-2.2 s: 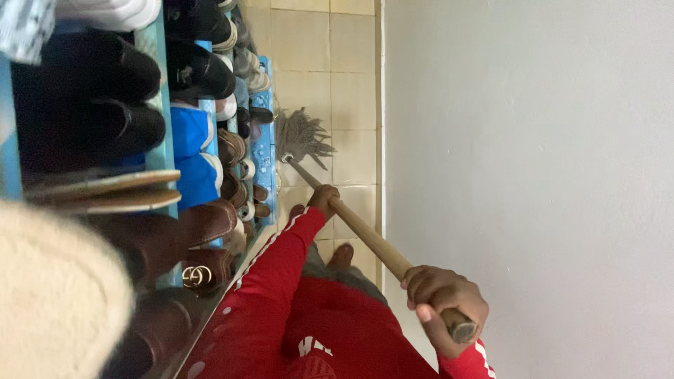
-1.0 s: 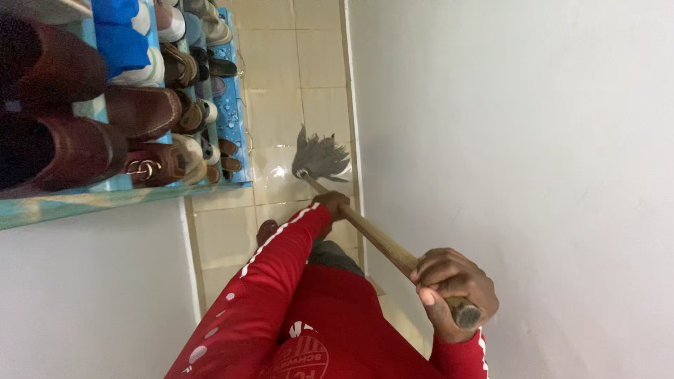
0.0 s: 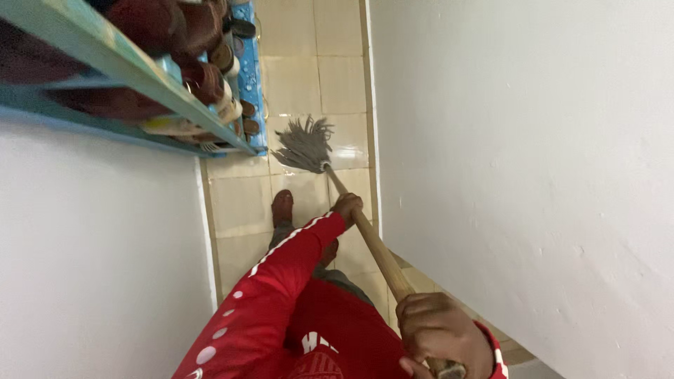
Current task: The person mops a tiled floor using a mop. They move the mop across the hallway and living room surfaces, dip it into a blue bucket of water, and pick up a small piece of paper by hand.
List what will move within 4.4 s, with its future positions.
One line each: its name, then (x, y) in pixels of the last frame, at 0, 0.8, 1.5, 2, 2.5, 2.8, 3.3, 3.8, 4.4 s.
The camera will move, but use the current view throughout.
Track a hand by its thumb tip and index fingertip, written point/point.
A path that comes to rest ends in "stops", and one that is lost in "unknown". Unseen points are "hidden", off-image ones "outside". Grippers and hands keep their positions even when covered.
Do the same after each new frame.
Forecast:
gray string mop with wooden handle: (360, 220) (374, 268) (266, 270) (327, 305) (368, 330) (335, 350) outside outside outside
left hand: (361, 209)/(364, 207) (363, 255)/(369, 254) (277, 245)/(280, 243) (336, 262)/(337, 257) (362, 283)/(367, 282) (330, 301)/(331, 302) (299, 344)/(303, 340) (302, 356)/(295, 349) (330, 374)/(324, 372)
right hand: (403, 357)/(429, 358) (495, 363)/(506, 378) (323, 371)/(343, 366) outside outside outside outside outside outside

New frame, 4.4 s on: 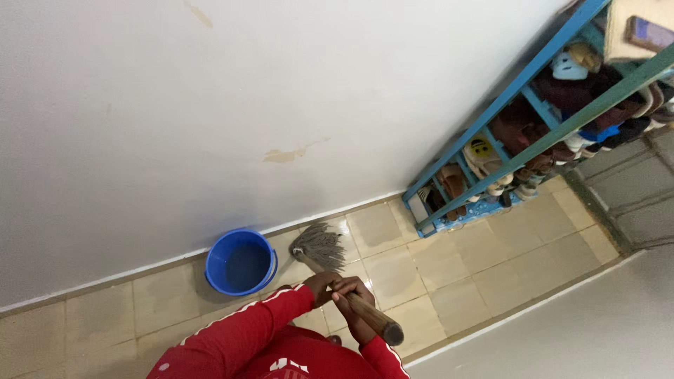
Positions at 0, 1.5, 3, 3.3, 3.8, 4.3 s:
gray string mop with wooden handle: (333, 286) (313, 262) (260, 259) (264, 266) (255, 254) (250, 253)
left hand: (340, 296)/(338, 291) (323, 270)/(325, 270) (275, 270)/(275, 269) (279, 277)/(279, 279) (269, 264)/(269, 265) (267, 260)/(265, 262)
right hand: (333, 295)/(340, 294) (381, 330)/(364, 343) (287, 265)/(291, 281) (317, 257)/(318, 277) (305, 263)/(308, 280) (293, 275)/(297, 289)

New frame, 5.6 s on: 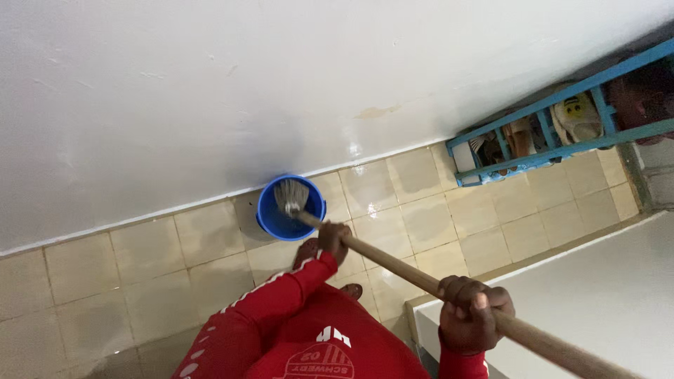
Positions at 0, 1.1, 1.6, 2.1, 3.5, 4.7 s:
gray string mop with wooden handle: (356, 244) (340, 244) (339, 243) (349, 242) (389, 255) (415, 288)
left hand: (347, 236)/(347, 238) (330, 237)/(330, 238) (328, 239)/(331, 241) (338, 239)/(339, 241) (377, 252)/(379, 253) (394, 281)/(398, 283)
right hand: (480, 299)/(476, 310) (462, 307)/(458, 317) (463, 304)/(459, 315) (475, 303)/(467, 312) (600, 377)/(578, 378) (517, 369)/outside

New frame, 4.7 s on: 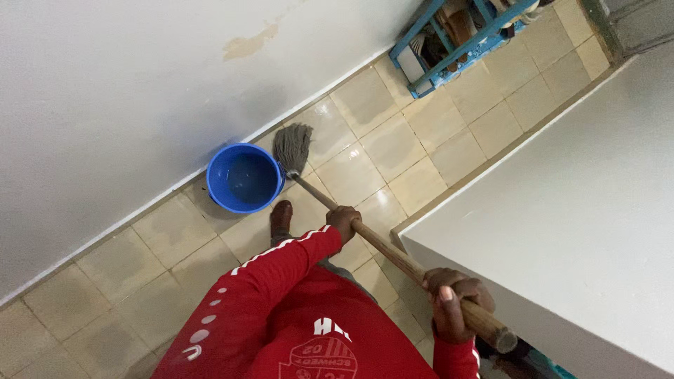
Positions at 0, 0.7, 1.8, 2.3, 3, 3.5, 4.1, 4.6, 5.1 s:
gray string mop with wooden handle: (362, 230) (437, 292) (330, 223) (274, 312) (343, 176) (318, 247) (312, 307) (374, 239) (340, 290)
left hand: (355, 224)/(359, 225) (425, 295)/(432, 286) (340, 220)/(333, 216) (292, 287)/(296, 285) (338, 214)/(344, 208) (320, 275)/(328, 274) (312, 288)/(323, 294) (336, 279)/(347, 277) (321, 315)/(328, 310)
right hand: (452, 287)/(455, 300) (508, 372)/outside (323, 288)/(326, 298) outside (303, 238)/(309, 247) outside outside (319, 290)/(319, 302) outside

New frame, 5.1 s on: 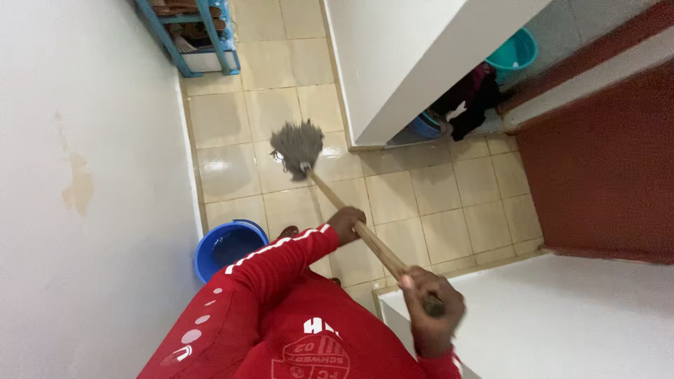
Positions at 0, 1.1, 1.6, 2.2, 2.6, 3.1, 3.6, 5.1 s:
gray string mop with wooden handle: (337, 202) (347, 168) (353, 197) (360, 238) (331, 157) (313, 117) (349, 217) (436, 279)
left hand: (364, 233)/(362, 225) (357, 208)/(359, 198) (359, 234)/(369, 223) (381, 266)/(388, 257) (348, 190)/(351, 186) (335, 160)/(329, 156) (364, 241)/(358, 236) (402, 307)/(410, 309)
right hand: (407, 278)/(414, 297) (345, 232)/(356, 234) (373, 280)/(381, 285) (443, 339)/(461, 349) (362, 232)/(370, 243) (319, 180)/(322, 174) (387, 324)/(392, 329) outside

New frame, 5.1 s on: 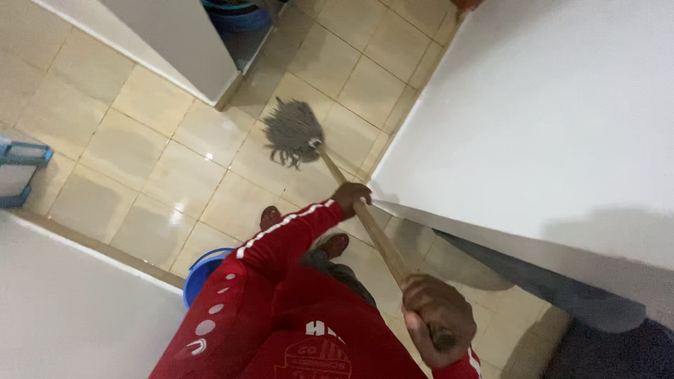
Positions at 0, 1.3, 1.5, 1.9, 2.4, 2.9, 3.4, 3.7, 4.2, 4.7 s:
gray string mop with wooden handle: (340, 179) (319, 121) (350, 136) (406, 123) (357, 61) (363, 48) (436, 61) (427, 8) outside outside
left hand: (361, 206)/(366, 203) (318, 142)/(320, 138) (347, 158)/(352, 153) (399, 184)/(392, 177) (353, 99)/(347, 98) (347, 92)/(356, 91) (416, 115)/(418, 113) (405, 72)/(406, 74) (357, 6)/(356, 6) (434, 52)/(437, 53)
right hand: (409, 303)/(420, 321) (348, 170)/(353, 180) (387, 182)/(395, 196) (401, 185)/(434, 202) (371, 71)/(387, 82) (418, 42)/(420, 59) outside/(482, 10) outside outside outside

